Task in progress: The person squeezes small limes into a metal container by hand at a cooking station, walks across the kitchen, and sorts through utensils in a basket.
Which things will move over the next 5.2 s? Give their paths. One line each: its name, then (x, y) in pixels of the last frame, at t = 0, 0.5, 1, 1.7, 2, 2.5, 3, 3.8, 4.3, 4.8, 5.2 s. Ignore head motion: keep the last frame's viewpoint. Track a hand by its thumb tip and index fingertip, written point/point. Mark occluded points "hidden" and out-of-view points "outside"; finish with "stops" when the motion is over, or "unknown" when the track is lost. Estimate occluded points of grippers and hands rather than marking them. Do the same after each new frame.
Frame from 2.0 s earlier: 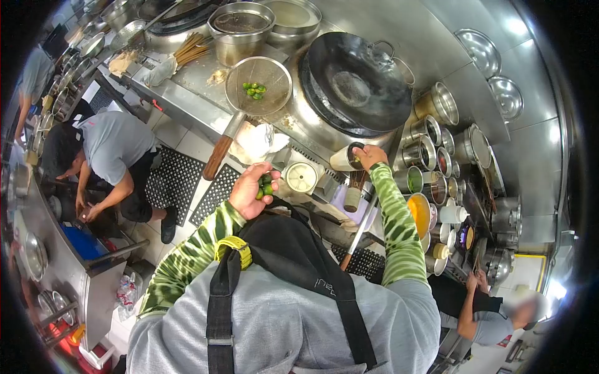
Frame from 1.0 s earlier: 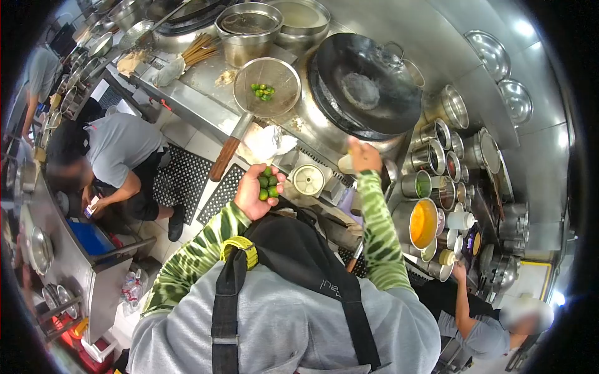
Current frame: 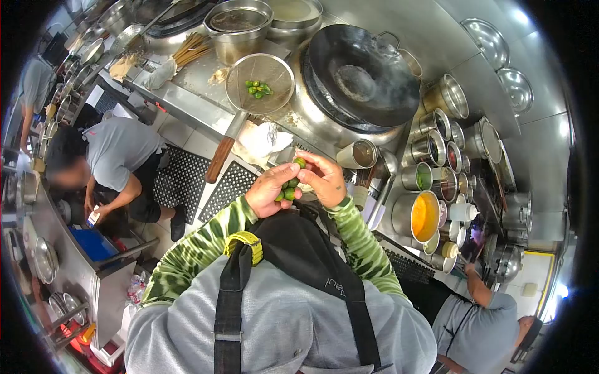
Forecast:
handful of small green limes: (288, 191) (284, 191) (282, 191) (272, 196) (269, 205) (268, 192) (251, 218) (288, 191) (295, 190) hidden hidden
small green lime: (299, 163) (362, 150) (370, 152) hidden hidden hidden hidden hidden hidden hidden hidden
small green lime: hidden hidden hidden hidden hidden hidden hidden (307, 168) (312, 169) (319, 168) (362, 154)
left hand: (295, 164)/(305, 171) (293, 171)/(303, 173) (292, 171)/(300, 172) (281, 176)/(289, 177) (276, 185)/(286, 187) (272, 169)/(279, 171) (242, 184)/(260, 194) (297, 167)/(300, 175) (307, 174)/(310, 173) (316, 174)/(315, 165) (361, 159)/(366, 150)
right hand: (301, 174)/(300, 154) (364, 153)/(366, 143) (367, 152)/(374, 149) (364, 152)/(370, 156) (370, 157)/(376, 161) (311, 99)/(309, 106) (244, 211)/(240, 195) (308, 176)/(307, 158) (315, 177)/(314, 161) (322, 171)/(319, 159) (366, 156)/(359, 149)

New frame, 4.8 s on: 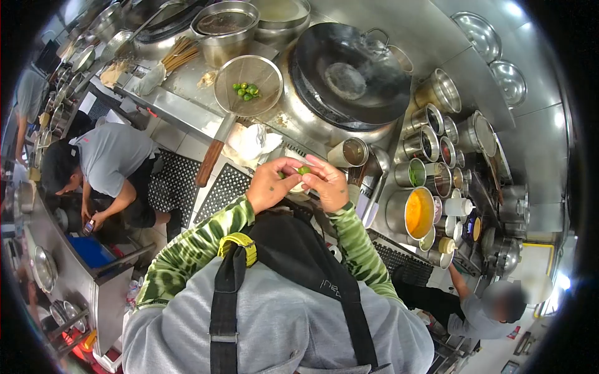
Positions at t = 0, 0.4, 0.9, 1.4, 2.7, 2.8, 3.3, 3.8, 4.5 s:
small green lime: (304, 170) (350, 153) hidden hidden hidden hidden hidden hidden hidden
small green lime: hidden hidden hidden hidden hidden hidden (301, 126) (348, 139) (354, 146)
left hand: (301, 176)/(300, 168) (349, 159)/(354, 149) (365, 147)/(369, 141) (358, 143)/(356, 141) (294, 119)/(289, 120) (268, 98)/(269, 103) (300, 117)/(308, 121) (346, 144)/(344, 138) (351, 150)/(354, 143)
right hand: (307, 173)/(304, 160) (354, 155)/(347, 149) (368, 147)/(367, 143) (365, 146)/(365, 142) (319, 113)/(321, 128) (309, 98)/(306, 104) (302, 132)/(302, 121) (357, 140)/(350, 136) (362, 144)/(352, 146)

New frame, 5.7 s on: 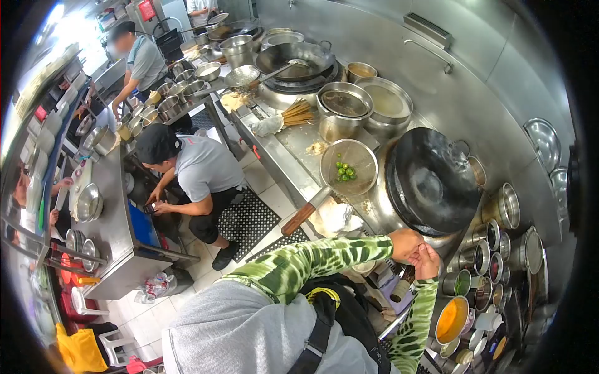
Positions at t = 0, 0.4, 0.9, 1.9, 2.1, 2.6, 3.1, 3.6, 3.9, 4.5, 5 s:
left hand: (416, 252)/(416, 246) (414, 255)/(417, 254) (413, 241)/(413, 239) (412, 246)/(410, 242) (413, 244)/(412, 241) (365, 171)/(346, 170) (395, 196)/(384, 216) (414, 245)/(416, 237) (420, 248)/(425, 240) (424, 251)/(429, 248) (428, 252)/(431, 247)
right hand: (423, 245)/(418, 241) (418, 242)/(416, 245) (420, 241)/(423, 243) (420, 241)/(421, 246) (421, 239)/(422, 244) (378, 192)/(387, 183) (383, 210)/(386, 207) (423, 241)/(419, 242) (426, 243)/(424, 244) (433, 249)/(428, 245) (433, 248)/(429, 244)

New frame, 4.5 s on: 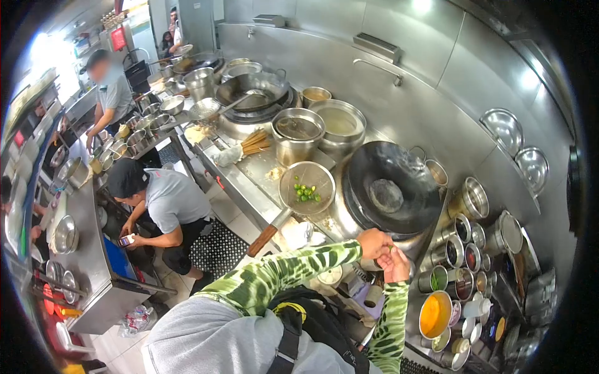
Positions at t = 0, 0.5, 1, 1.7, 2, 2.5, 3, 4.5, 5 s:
left hand: (388, 251)/(392, 248) (393, 252)/(395, 247) (389, 250)/(393, 253) (378, 248)/(378, 245) (382, 248)/(378, 247) (379, 244)/(376, 243) (328, 204)/(331, 203) (381, 255)/(383, 252) (384, 255)/(385, 249)
right hand: (396, 248)/(390, 245) (397, 248)/(393, 245) (395, 241)/(391, 245) (386, 247)/(389, 249) (388, 246)/(389, 251) (390, 240)/(393, 246) (342, 221)/(343, 217) (389, 252)/(384, 251) (389, 251)/(383, 248)

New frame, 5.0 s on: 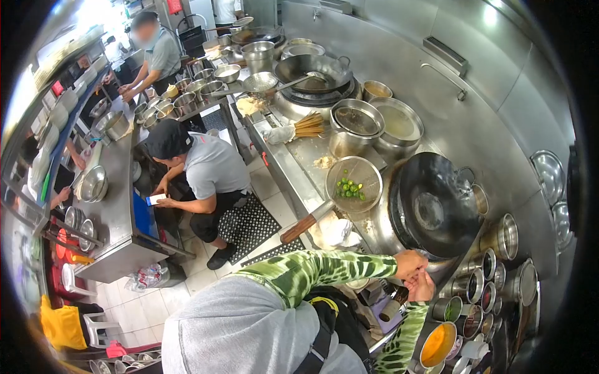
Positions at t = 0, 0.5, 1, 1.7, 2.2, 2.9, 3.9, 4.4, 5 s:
wire mesh strainer with wooden handle: (350, 189) (350, 189) (350, 189) (350, 189) (350, 189) (350, 189) (217, 277) (131, 298) (126, 284)
pile of squeezed lime rinds: (350, 189) (350, 189) (350, 189) (350, 189) (350, 189) (350, 189) (214, 282) (125, 300) (122, 274)
left hand: (418, 273)/(421, 267) (417, 266)/(422, 263) (413, 268)/(416, 266) (407, 261)/(406, 260) (409, 260)/(406, 260) (301, 204)/(295, 203) (223, 337)/(223, 327) (147, 302)/(147, 302) (137, 282)/(137, 287)
right hand: (423, 270)/(417, 266) (421, 265)/(418, 260) (419, 267)/(417, 266) (414, 266)/(419, 270) (419, 262)/(420, 269) (362, 219)/(360, 219) (258, 279)/(256, 278) (195, 254)/(198, 255) (178, 261)/(182, 263)

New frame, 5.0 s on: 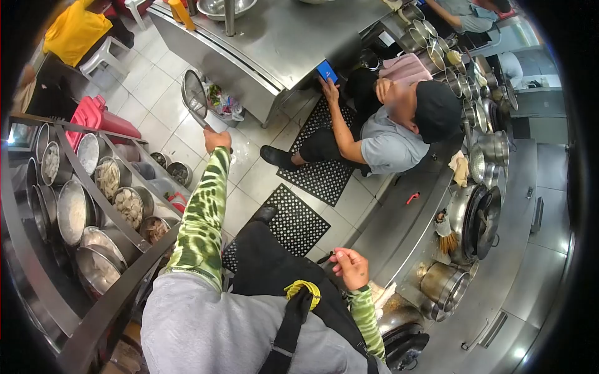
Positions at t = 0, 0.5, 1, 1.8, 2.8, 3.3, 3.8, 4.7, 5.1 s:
wire mesh strainer with wooden handle: (197, 99) (228, 152) (347, 249) (401, 292) stops
long metal ladle with wooden grip: outside outside outside outside outside (449, 344) (458, 341) (430, 365) (450, 343)
left hand: (222, 132)/(213, 132) (250, 196)/(254, 199) (305, 312)/(305, 304) (396, 313)/(393, 311) (372, 360)/(370, 357) (419, 340)/(419, 338) (427, 321)/(427, 321) (427, 323)/(426, 320) (446, 340)/(445, 340)
right hand: (340, 253)/(335, 251) (366, 267)/(358, 262) (376, 344)/(373, 339) (339, 357)/(334, 354) outside (437, 350)/(439, 350) (453, 349)/(452, 348) (411, 373)/(415, 369) (438, 358)/(437, 352)

